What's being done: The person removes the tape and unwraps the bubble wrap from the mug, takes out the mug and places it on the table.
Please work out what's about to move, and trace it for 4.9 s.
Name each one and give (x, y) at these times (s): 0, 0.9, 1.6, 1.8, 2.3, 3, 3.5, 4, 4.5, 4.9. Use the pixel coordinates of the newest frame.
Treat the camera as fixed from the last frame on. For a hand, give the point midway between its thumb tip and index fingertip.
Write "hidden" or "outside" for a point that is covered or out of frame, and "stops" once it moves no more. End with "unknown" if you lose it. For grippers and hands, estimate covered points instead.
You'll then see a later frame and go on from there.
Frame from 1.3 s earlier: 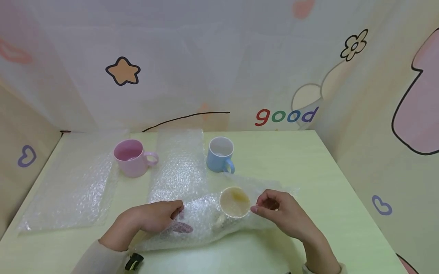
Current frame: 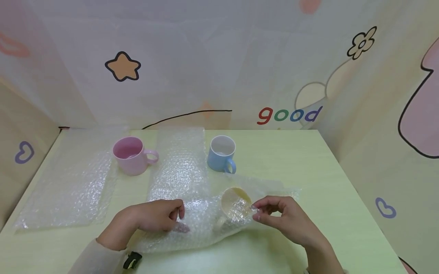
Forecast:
right hand: (253, 209) (259, 217) (255, 209) stops

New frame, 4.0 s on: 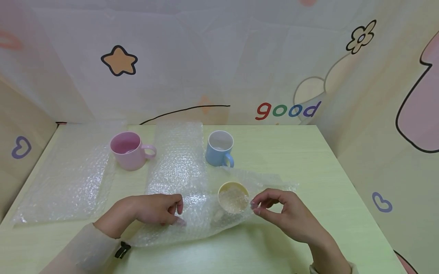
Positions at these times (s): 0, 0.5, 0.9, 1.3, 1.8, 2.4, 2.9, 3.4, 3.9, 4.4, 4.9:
clear bubble wrap sheet: (211, 209) (211, 209) (211, 209) (211, 210) (211, 212) (213, 215) (214, 217) (215, 219) (215, 222) stops
right hand: (253, 203) (252, 203) (252, 203) (252, 205) (254, 209) (255, 218) (257, 233) (258, 243) (259, 252) (257, 258) (254, 266)

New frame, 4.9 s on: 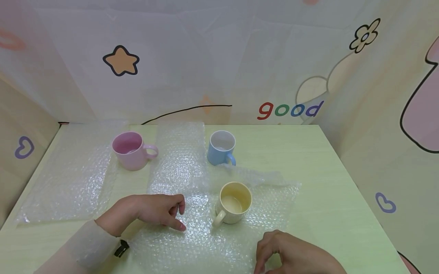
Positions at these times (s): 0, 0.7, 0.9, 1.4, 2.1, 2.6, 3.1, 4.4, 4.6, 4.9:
left hand: (187, 216) (187, 216) (187, 216) (187, 216) (187, 216) (187, 216) (188, 216) (189, 225) stops
right hand: (257, 267) (255, 271) (255, 270) (251, 269) (248, 266) (247, 265) (247, 264) (247, 262) (250, 259) (255, 247)

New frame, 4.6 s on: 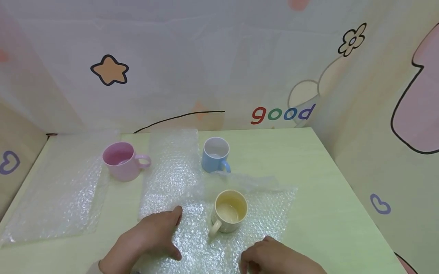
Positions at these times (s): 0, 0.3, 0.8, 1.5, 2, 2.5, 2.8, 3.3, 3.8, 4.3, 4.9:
right hand: (248, 268) (252, 256) (257, 211) (253, 182) (250, 171) (248, 168) (248, 166) (246, 164) (243, 163) stops

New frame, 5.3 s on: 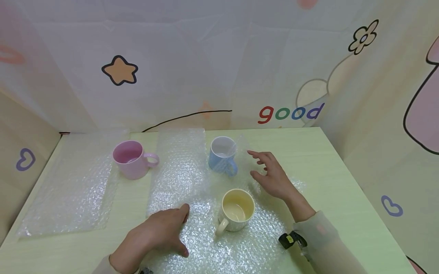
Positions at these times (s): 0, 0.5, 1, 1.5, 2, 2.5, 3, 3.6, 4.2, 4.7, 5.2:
clear bubble wrap sheet: (224, 224) (225, 223) (225, 223) (225, 224) (225, 224) (225, 223) (225, 223) (225, 224) (227, 225) (230, 225) (233, 226)
pale yellow mug: (237, 210) (237, 210) (237, 210) (237, 210) (237, 210) (237, 210) (237, 210) (237, 210) (239, 212) (243, 214) (247, 216)
left hand: (191, 233) (191, 233) (192, 233) (192, 233) (191, 233) (192, 233) (193, 234) (192, 247) (191, 248) (193, 247) (194, 245)
right hand: (249, 160) (250, 160) (252, 159) (251, 158) (252, 159) (252, 159) (254, 159) (256, 160) (260, 161) (266, 164) (273, 168)

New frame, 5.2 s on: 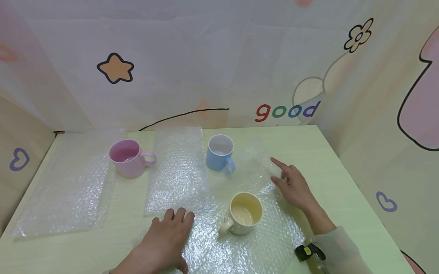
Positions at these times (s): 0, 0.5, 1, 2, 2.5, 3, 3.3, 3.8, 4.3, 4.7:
clear bubble wrap sheet: (231, 224) (234, 224) (237, 225) stops
pale yellow mug: (245, 213) (249, 214) (252, 215) (256, 218) stops
left hand: (193, 243) (194, 241) (197, 238) (200, 235) stops
right hand: (271, 166) (276, 168) (280, 171) (285, 177) (284, 178) (284, 179) (287, 180) (284, 183) (275, 195) (267, 205)

